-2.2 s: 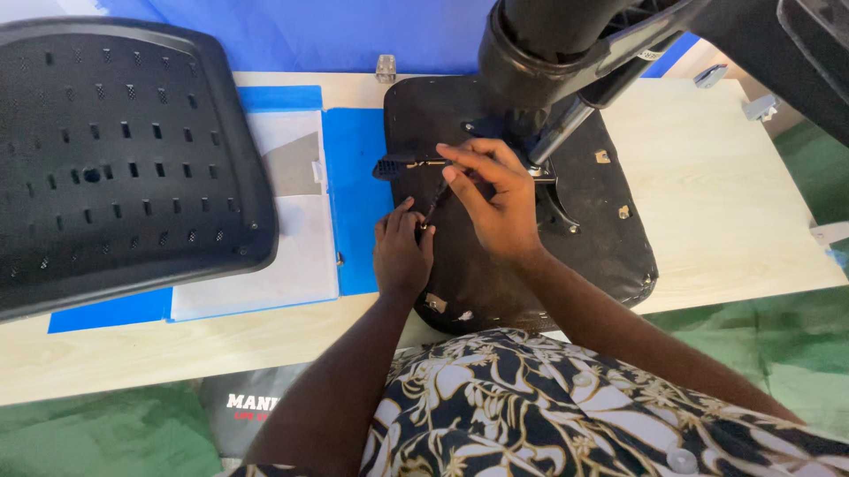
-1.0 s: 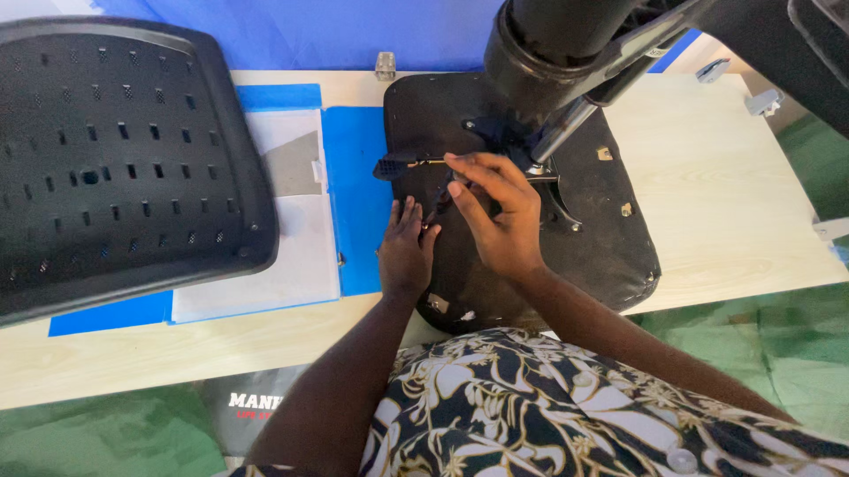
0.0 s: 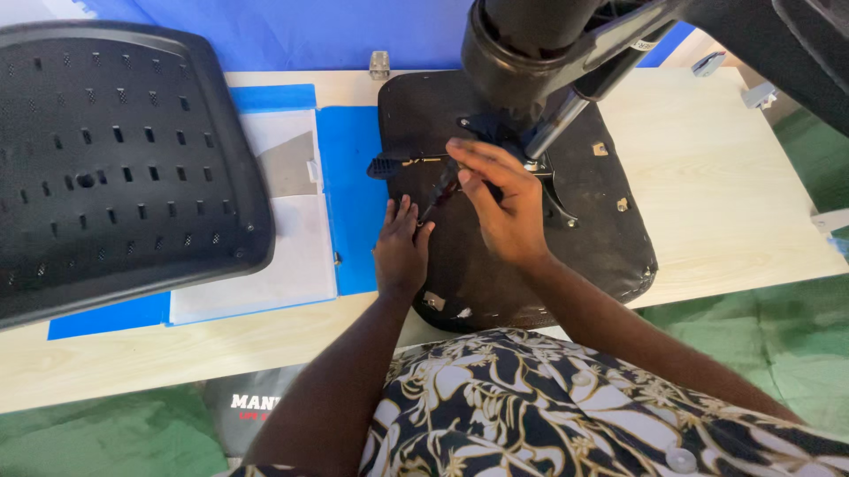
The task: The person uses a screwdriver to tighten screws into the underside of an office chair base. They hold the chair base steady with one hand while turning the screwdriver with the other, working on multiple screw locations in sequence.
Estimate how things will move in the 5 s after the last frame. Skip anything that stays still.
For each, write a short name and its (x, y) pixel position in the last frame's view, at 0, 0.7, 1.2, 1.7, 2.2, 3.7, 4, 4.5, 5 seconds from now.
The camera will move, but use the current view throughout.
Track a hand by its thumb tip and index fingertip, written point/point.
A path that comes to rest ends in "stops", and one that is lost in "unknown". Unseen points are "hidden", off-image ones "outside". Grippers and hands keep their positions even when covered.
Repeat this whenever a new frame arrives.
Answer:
right hand: (462, 172)/(453, 148) (449, 195)/(443, 162) (449, 173)/(439, 148) (448, 175)/(443, 149) (450, 192)/(449, 163) (451, 190)/(444, 165) (451, 168)/(443, 142) (456, 182)/(450, 154) (453, 179)/(443, 153)

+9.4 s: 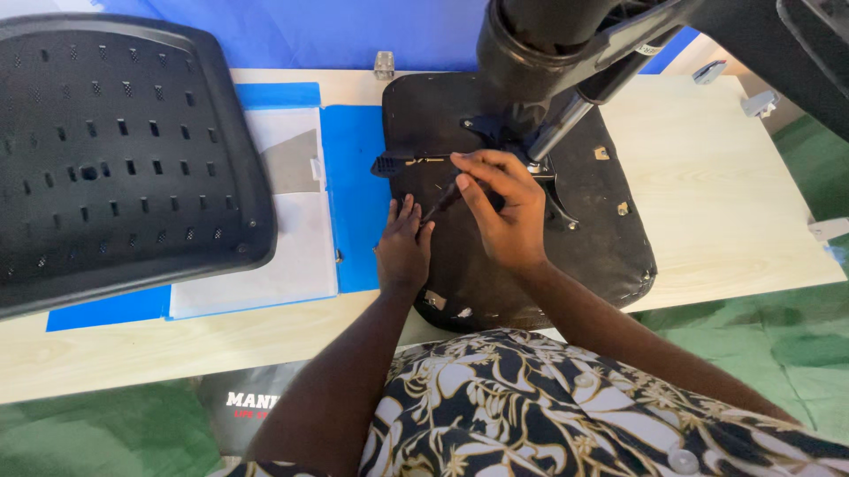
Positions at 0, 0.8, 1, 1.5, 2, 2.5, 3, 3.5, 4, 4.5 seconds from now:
right hand: (463, 179)/(458, 155) (460, 185)/(457, 161) (464, 168)/(453, 143) (455, 178)/(451, 150) (453, 171)/(447, 146) (457, 181)/(450, 153) (465, 174)/(451, 147) (460, 165)/(448, 136) (458, 181)/(453, 151) (449, 170)/(446, 140)

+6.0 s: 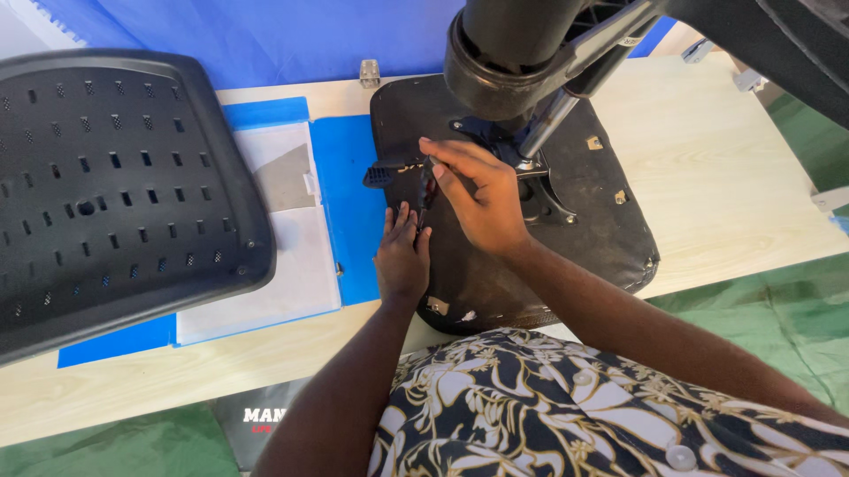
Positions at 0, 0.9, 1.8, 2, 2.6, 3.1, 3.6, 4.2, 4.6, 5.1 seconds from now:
dark-handled screwdriver: (427, 193) (427, 193) (430, 197) (439, 194) (433, 188) (426, 199) (428, 204) (430, 210) (425, 195) (436, 208)
left hand: (426, 230)/(415, 213) (425, 230)/(414, 214) (427, 230)/(414, 214) (428, 230)/(415, 214) (425, 230)/(414, 214) (424, 228)/(410, 212) (423, 230)/(410, 213) (425, 233)/(413, 215) (423, 232)/(410, 216) (423, 232)/(411, 230)
right hand: (436, 167)/(425, 143) (436, 170)/(427, 142) (437, 175)/(430, 147) (451, 175)/(439, 150) (444, 169)/(436, 140) (435, 186)/(429, 152) (440, 191)/(433, 160) (442, 180)/(438, 155) (438, 169)/(425, 145) (458, 181)/(443, 160)

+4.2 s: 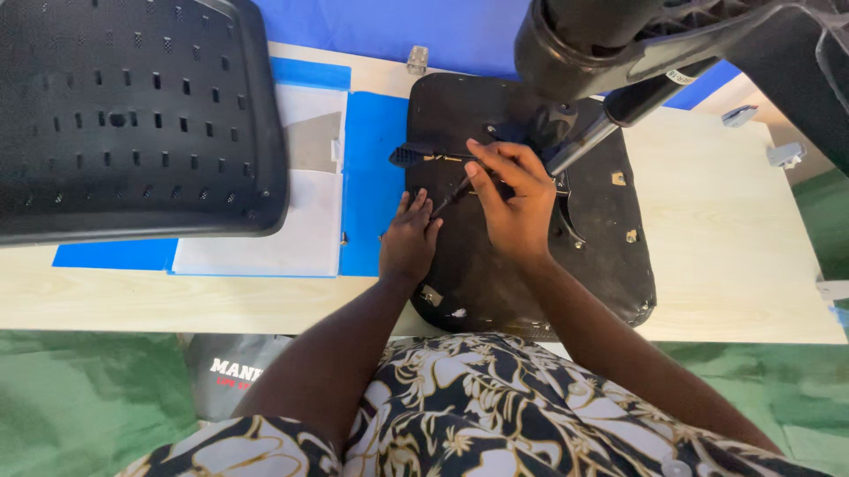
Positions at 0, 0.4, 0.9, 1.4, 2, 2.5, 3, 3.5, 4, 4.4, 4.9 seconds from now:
right hand: (472, 168)/(474, 143) (472, 155)/(464, 129) (490, 170)/(479, 147) (472, 181)/(470, 153) (469, 165)/(465, 138) (472, 164)/(463, 137) (475, 169)/(462, 139) (464, 160)/(458, 131) (469, 185)/(463, 159) (471, 163)/(466, 137) (475, 183)/(469, 158)

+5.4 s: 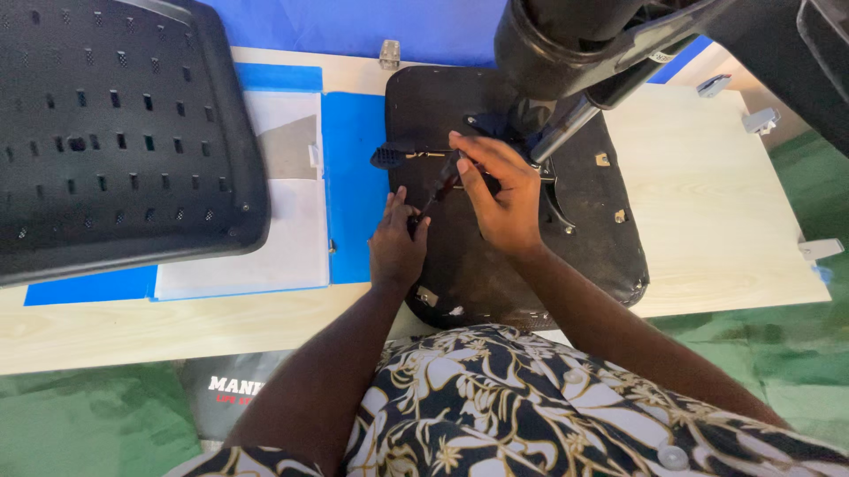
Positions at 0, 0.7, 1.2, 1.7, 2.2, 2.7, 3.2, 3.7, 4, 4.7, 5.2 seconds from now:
right hand: (462, 162)/(455, 139) (466, 164)/(455, 139) (466, 169)/(456, 147) (451, 159)/(445, 134) (456, 182)/(453, 154) (449, 161)/(444, 137) (457, 167)/(449, 144) (463, 167)/(452, 145) (453, 180)/(448, 159) (465, 183)/(458, 156) (446, 170)/(441, 144)

